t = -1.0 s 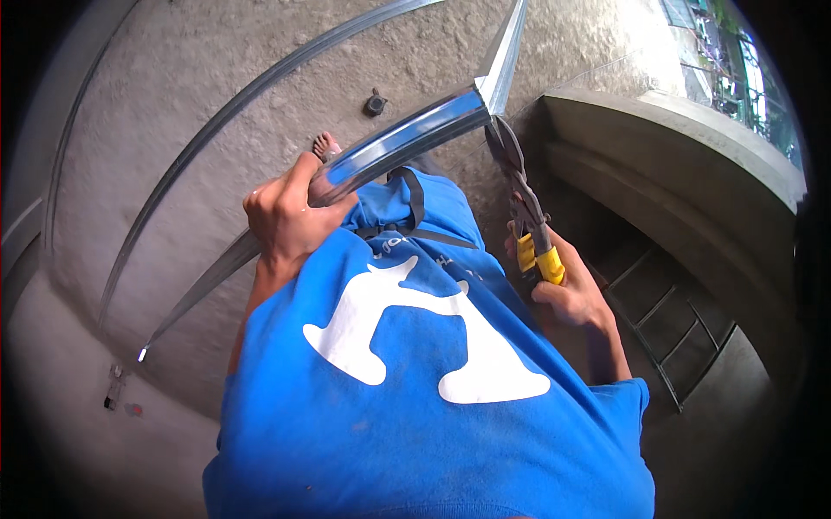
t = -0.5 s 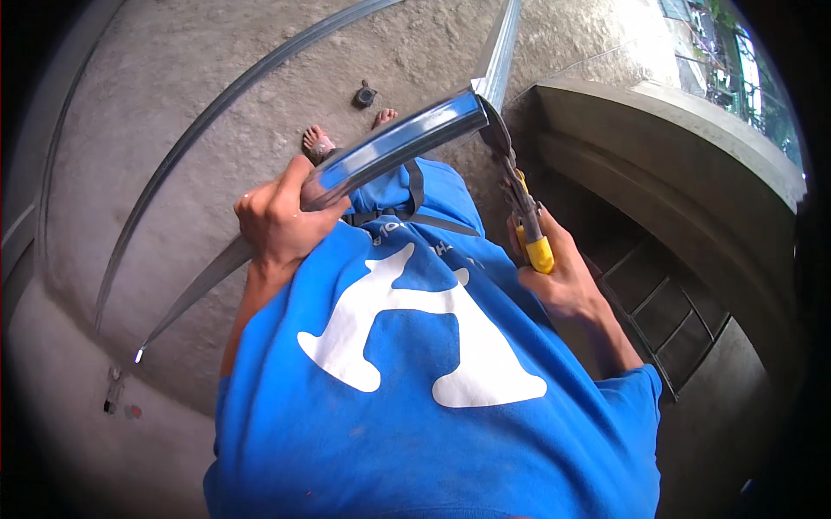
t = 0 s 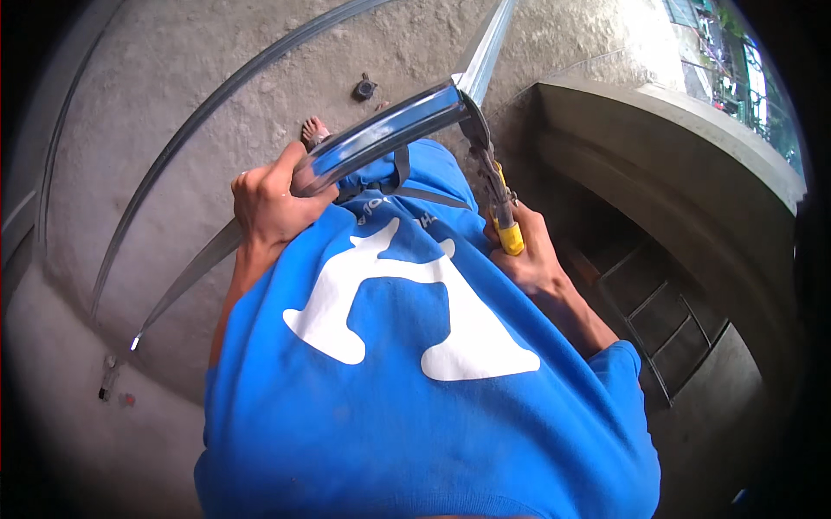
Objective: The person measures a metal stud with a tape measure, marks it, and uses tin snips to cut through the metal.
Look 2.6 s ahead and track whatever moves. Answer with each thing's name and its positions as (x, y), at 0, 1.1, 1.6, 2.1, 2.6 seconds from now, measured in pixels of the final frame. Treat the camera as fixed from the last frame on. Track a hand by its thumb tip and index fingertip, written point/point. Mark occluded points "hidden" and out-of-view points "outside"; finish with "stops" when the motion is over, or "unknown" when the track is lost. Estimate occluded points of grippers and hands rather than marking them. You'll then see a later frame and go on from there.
silver metal stud: (379, 136) (387, 142) (410, 157) (395, 128) (282, 5)
yellow-handled tin snips: (492, 178) (499, 171) (521, 189) (487, 157) (423, 27)
left hand: (320, 176)/(301, 173) (315, 189)/(305, 171) (332, 199)/(322, 184) (317, 182)/(306, 173) (248, 71)/(233, 62)
right hand: (496, 255)/(494, 229) (498, 243)/(492, 199) (501, 233)/(511, 233) (461, 217)/(462, 196) (373, 74)/(387, 82)

